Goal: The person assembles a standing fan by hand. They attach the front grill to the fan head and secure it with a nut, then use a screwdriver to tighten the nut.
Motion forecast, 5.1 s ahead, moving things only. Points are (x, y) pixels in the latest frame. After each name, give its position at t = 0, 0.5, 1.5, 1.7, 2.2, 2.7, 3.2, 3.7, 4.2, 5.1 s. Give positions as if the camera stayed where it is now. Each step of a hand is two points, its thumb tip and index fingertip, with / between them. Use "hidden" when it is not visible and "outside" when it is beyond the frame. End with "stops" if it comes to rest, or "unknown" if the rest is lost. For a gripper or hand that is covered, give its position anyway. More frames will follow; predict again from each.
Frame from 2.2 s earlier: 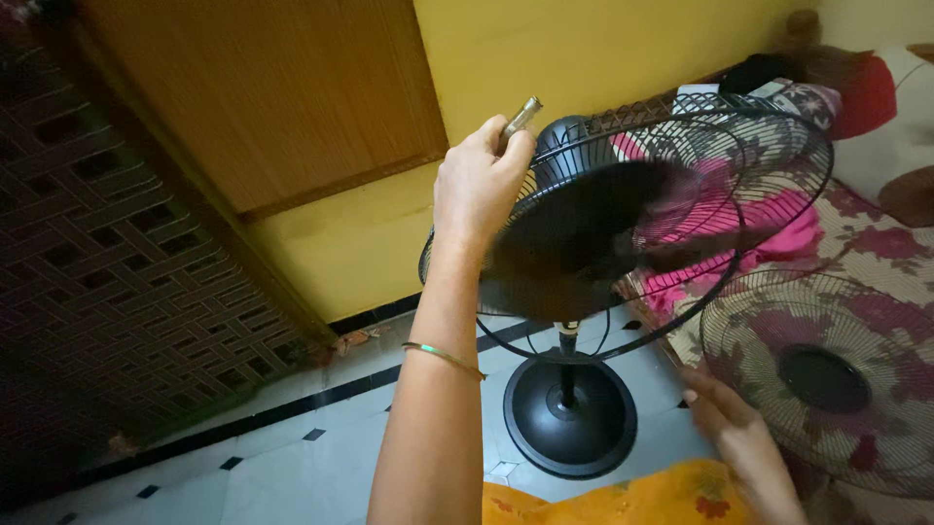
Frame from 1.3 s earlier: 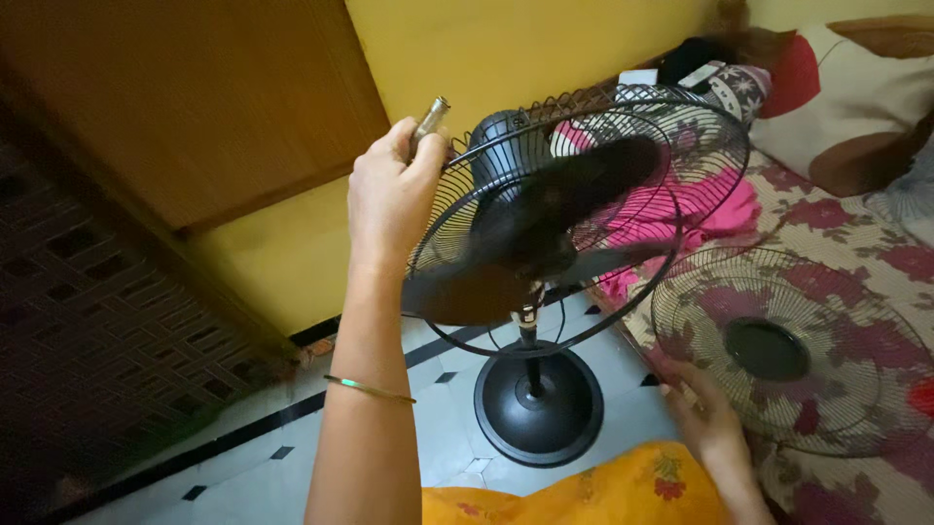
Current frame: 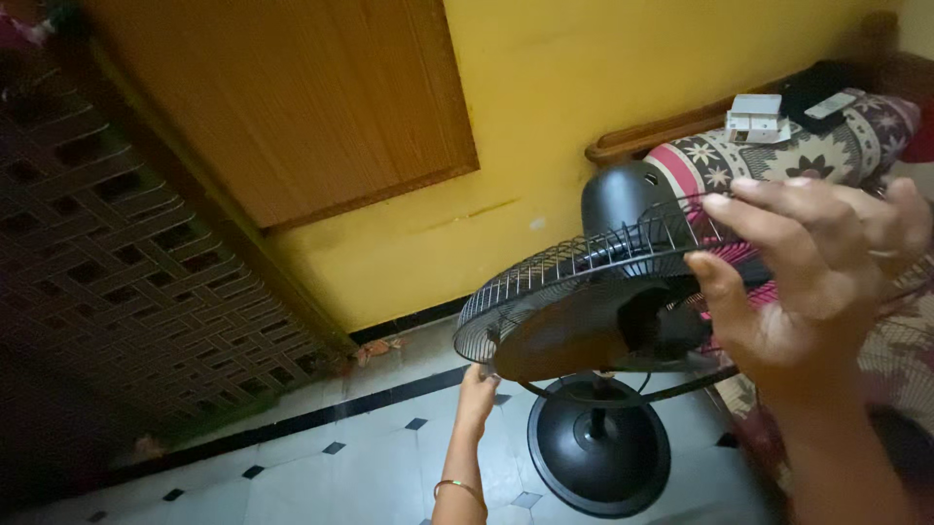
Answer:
black pedestal fan: (635, 306) (644, 315) (787, 413) (786, 409) (738, 375) (673, 331) (636, 319) (626, 320) stops
black plastic grill rim ring: (642, 328) (634, 329) (762, 322) (800, 326) (778, 310) (720, 302) (680, 290) stops
small screwdriver: (482, 373) (472, 368) (493, 335) (520, 354) (528, 373) (445, 384) (472, 377) (476, 384) (482, 393) (484, 388)
left hand: (498, 375)/(497, 360) (480, 366)/(480, 352) (485, 323)/(498, 280) (511, 331)/(525, 289) (529, 337)/(535, 291) (464, 368)/(451, 333) (483, 383)/(478, 369) (485, 387)/(479, 365) (498, 386)/(494, 373) (498, 380)/(494, 368)
right hand: (694, 248)/(719, 209) (723, 260)/(737, 216) (835, 224)/(850, 138) (837, 201)/(850, 133) (924, 240)/outside (882, 309)/(903, 314) (789, 347)/(792, 347) (726, 379)/(727, 371) (721, 388)/(705, 378) (697, 386)/(684, 374)

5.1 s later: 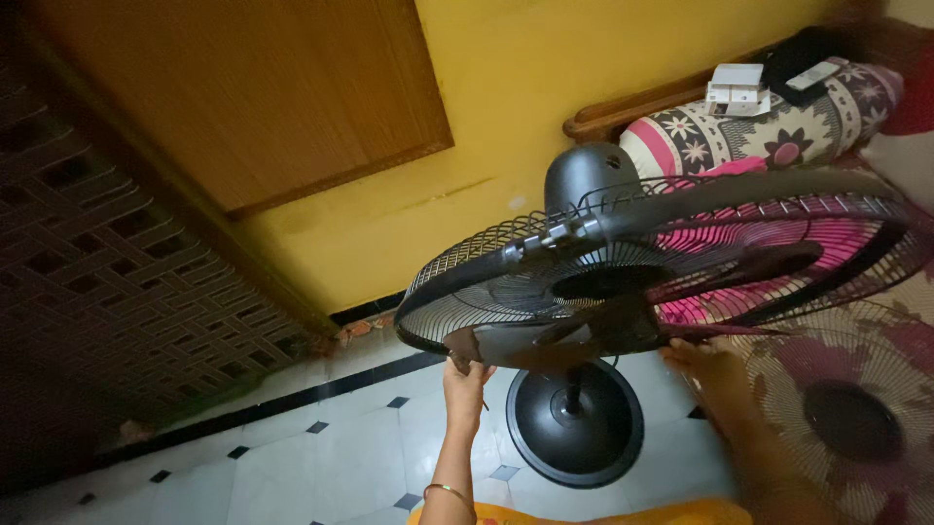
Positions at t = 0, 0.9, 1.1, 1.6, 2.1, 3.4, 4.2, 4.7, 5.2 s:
black plastic grill rim ring: (654, 268) (652, 273) (647, 277) (648, 278) (645, 281) (654, 290) (662, 278) (657, 262) (654, 268)
small screwdriver: (466, 367) (466, 370) (465, 371) (465, 368) (467, 369) (469, 363) (442, 356) (402, 330) (397, 332)
left hand: (479, 360)/(475, 347) (477, 362)/(476, 349) (478, 362)/(477, 348) (479, 360)/(475, 346) (480, 360)/(479, 349) (481, 358)/(480, 347) (456, 352)/(446, 327) (417, 312)/(413, 288) (411, 317)/(408, 300)
right hand: (679, 357)/(666, 346) (755, 325)/(742, 330) (790, 317)/(793, 309) (779, 316)/(783, 333) (782, 329)/(799, 355) (889, 303)/(920, 322) (919, 267)/outside unknown

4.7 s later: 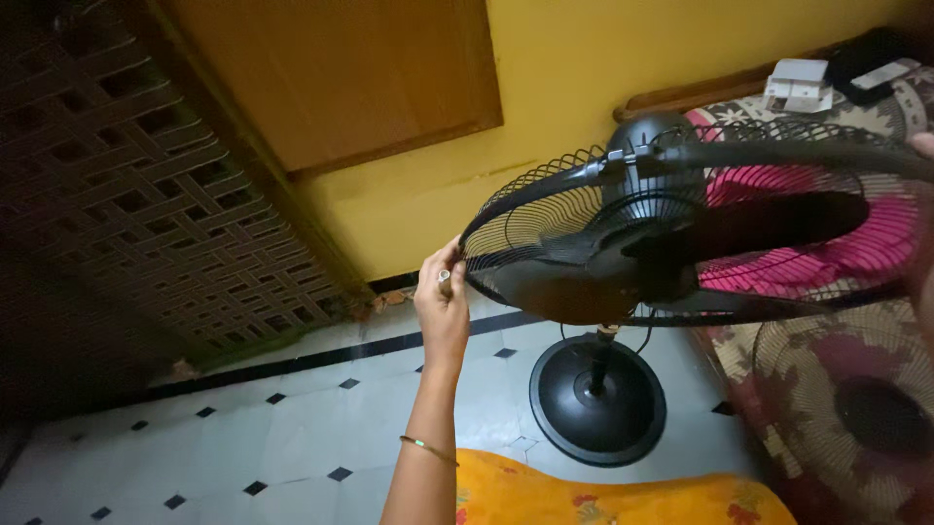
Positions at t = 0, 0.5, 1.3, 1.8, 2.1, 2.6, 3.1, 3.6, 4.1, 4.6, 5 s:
black pedestal fan: (642, 255) (641, 259) (631, 263) (639, 271) (636, 268) (643, 265) (618, 268) (644, 266) stops
round wire front grill: (881, 416) (881, 416) (881, 416) (881, 416) (881, 416) (881, 416) (881, 416) (881, 416) (871, 420) (912, 413) outside
black plastic grill rim ring: (693, 233) (690, 234) (689, 245) (690, 249) (698, 248) (706, 246) (659, 252) (713, 245) (694, 239) stops
small screwdriver: (444, 280) (439, 282) (563, 257) (562, 265) (601, 253) (579, 248) (582, 259) (591, 261) (570, 405) (677, 498) (683, 485)
left hand: (459, 265)/(457, 243) (453, 269)/(452, 253) (562, 213)/(574, 170) (573, 222)/(580, 179) (609, 212)/(613, 161) (600, 206)/(601, 153) (603, 206)/(608, 161) (609, 212)/(614, 169) (579, 299)/(597, 264) (700, 463)/(730, 435) (704, 457)/(732, 437)

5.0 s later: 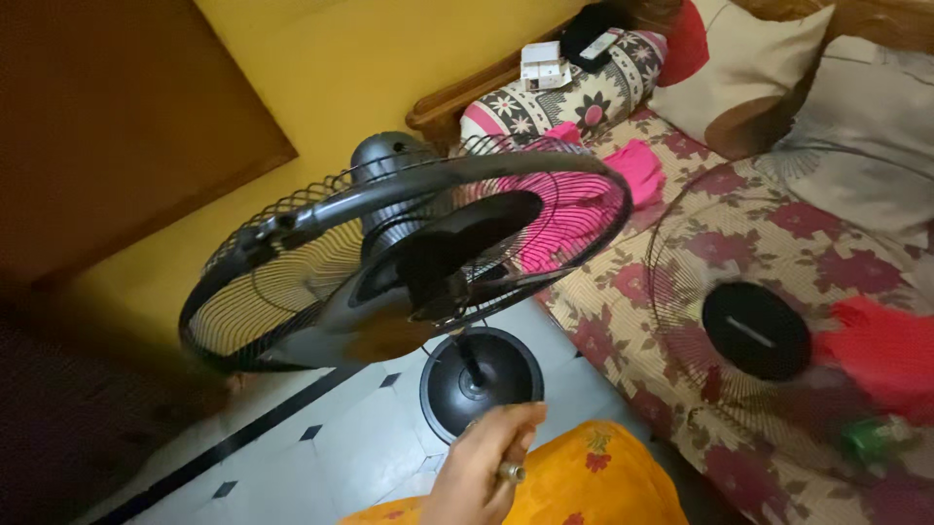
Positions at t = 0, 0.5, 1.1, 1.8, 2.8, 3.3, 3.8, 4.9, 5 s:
round wire front grill: (756, 331) (816, 427) (686, 394) (555, 499) (517, 400) (510, 384) (501, 384) (494, 367) (494, 373)
small screwdriver: (509, 472) (504, 414) (411, 457) outside (340, 422) (328, 399) (323, 395) (317, 389) (317, 391)
left hand: (522, 436)/(537, 408) (528, 408)/(511, 362) (452, 428)/(468, 439) (432, 523)/(421, 496) (339, 406)/(365, 373) (331, 389)/(347, 365) (328, 380)/(343, 362) (317, 378)/(341, 356) (314, 380)/(340, 356)
right hand: (882, 317)/(865, 316) (852, 299)/(832, 298) (819, 292)/(798, 288) (761, 281)/(743, 278) (692, 260)/(673, 258) (674, 242)/(655, 240) (657, 231)/(639, 228) (632, 203)/(614, 201) (629, 198)/(611, 197)

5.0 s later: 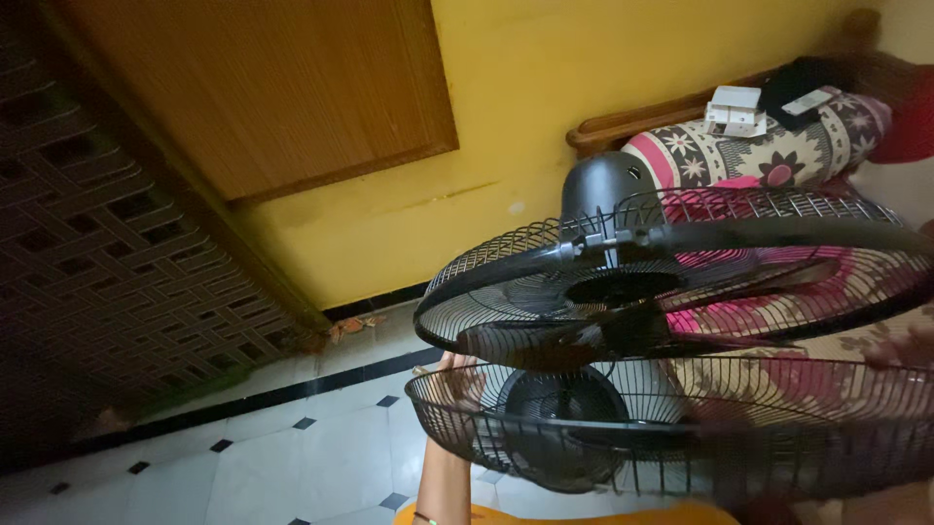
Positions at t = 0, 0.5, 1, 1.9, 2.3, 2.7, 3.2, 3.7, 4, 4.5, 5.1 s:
black pedestal fan: (616, 303) (621, 301) (621, 302) (622, 298) (618, 294) (616, 300) (617, 301) (617, 295) (609, 286) (612, 288) (623, 278)
round wire front grill: (649, 433) (653, 345) (654, 335) (659, 327) (662, 325) (664, 324) (664, 322) (658, 313) (643, 305) (642, 309) (653, 301)
black plastic grill rim ring: (671, 292) (671, 292) (667, 288) (670, 285) (679, 288) (686, 297) (691, 297) (685, 286) (673, 271) (671, 277) (670, 263)
small screwdriver: (426, 373) hidden hidden (435, 364) (430, 364) (430, 368) (430, 368) (433, 365) (435, 361) (432, 363) (475, 365)
left hand: (427, 362)/(454, 347) (436, 328)/(449, 307) (439, 332)/(450, 308) (444, 328)/(456, 315) (435, 337)/(449, 315) (434, 338)/(450, 322) (436, 338)/(448, 319) (437, 335)/(453, 317) (439, 333)/(454, 316) (438, 333)/(454, 312) (508, 363)/(497, 342)
right hand: (916, 300)/(879, 289) (911, 302)/(874, 288) (917, 296)/(878, 281) (925, 296)/(882, 280) (930, 299)/(888, 281) outside/(901, 271) (929, 289)/(918, 259) outside/(919, 215) (921, 233)/(898, 208) (926, 226)/(896, 208) outside/(886, 188)

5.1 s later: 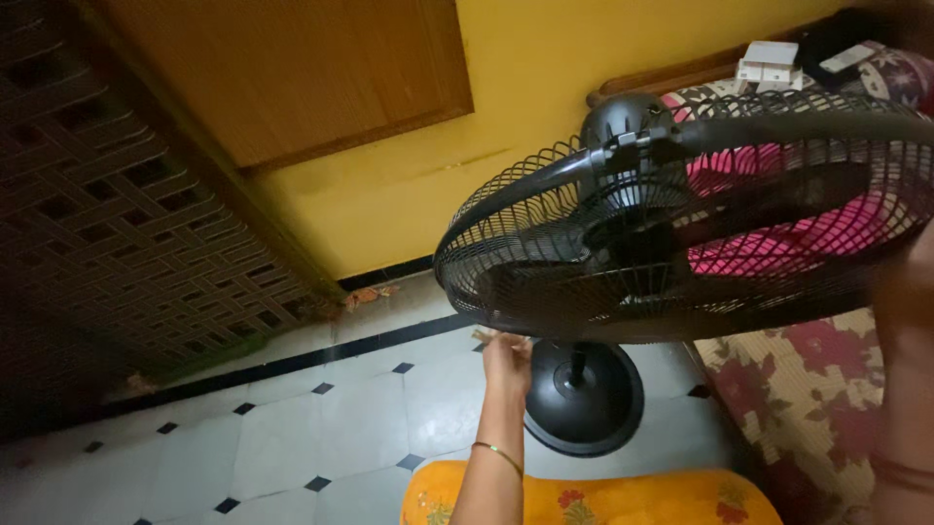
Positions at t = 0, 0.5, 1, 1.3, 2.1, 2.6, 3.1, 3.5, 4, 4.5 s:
black pedestal fan: (635, 241) (629, 233) (622, 238) (619, 240) (628, 238) (623, 242) (663, 246) (647, 242) (658, 241) (658, 245)
round wire front grill: (664, 265) (658, 262) (649, 266) (639, 268) (643, 266) (639, 274) (668, 278) (655, 276) (678, 271) (682, 276)
black plastic grill rim ring: (683, 216) (678, 201) (673, 199) (658, 207) (667, 210) (663, 224) (682, 223) (674, 219) (696, 211) (705, 216)
small screwdriver: (486, 335) (528, 337) (563, 344) hidden hidden (602, 350) (476, 397) (493, 348) (492, 311) (499, 319)
left hand: (518, 334)/(507, 313) (541, 318)/(550, 308) (580, 322)/(578, 308) (635, 310)/(605, 293) (696, 293)/(676, 279) (615, 322)/(633, 304) (490, 366)/(467, 344) (503, 291)/(444, 250) (515, 262)/(456, 214) (529, 269)/(464, 216)
right hand: outside/(905, 132) outside/(909, 118) outside outside outside outside outside outside (890, 236)/outside (889, 239)/outside

